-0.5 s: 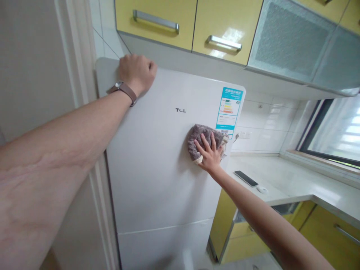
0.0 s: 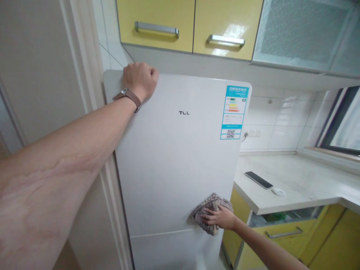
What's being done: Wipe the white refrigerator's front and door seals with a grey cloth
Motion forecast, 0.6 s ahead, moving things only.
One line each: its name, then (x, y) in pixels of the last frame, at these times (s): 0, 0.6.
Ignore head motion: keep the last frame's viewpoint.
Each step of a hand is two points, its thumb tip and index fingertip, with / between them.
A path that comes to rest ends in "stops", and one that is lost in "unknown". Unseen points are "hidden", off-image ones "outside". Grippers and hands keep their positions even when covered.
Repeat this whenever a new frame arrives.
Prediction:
grey cloth: (213, 213) (240, 101)
right hand: (217, 219)/(205, 222) (229, 114)/(235, 96)

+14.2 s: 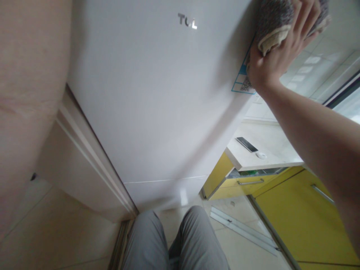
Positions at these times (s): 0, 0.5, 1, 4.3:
grey cloth: (287, 21) (277, 32) (215, 156) (136, 78)
right hand: (260, 38)/outside (247, 59)/(279, 17) (211, 162)/(205, 155) (133, 105)/(104, 80)

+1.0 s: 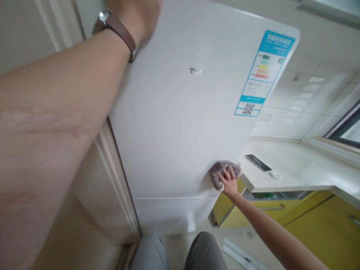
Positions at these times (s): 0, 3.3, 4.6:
grey cloth: (224, 174) (156, 107) (178, 102)
right hand: (221, 181)/(214, 173) (151, 127)/(133, 110) (182, 118)/(164, 105)

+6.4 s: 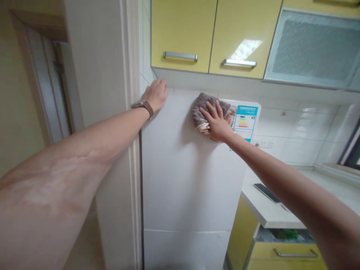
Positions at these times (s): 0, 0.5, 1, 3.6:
grey cloth: (211, 114) (196, 112) (219, 112) (242, 133)
left hand: (168, 87)/(168, 87) (195, 118)/(193, 99) (227, 123)/(227, 95) (246, 145)/(253, 125)
right hand: (202, 130)/(200, 109) (215, 101)/(213, 92) (244, 91)/(235, 106) (236, 97)/(237, 101)

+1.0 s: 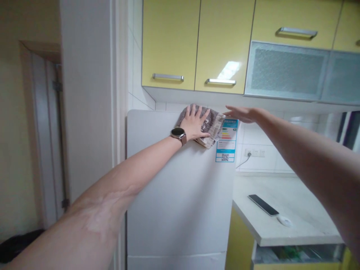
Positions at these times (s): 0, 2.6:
grey cloth: (202, 126) (226, 144)
left hand: (210, 136)/(209, 110) (231, 157)/(235, 137)
right hand: (224, 107)/(219, 120) (218, 112)/(221, 115)

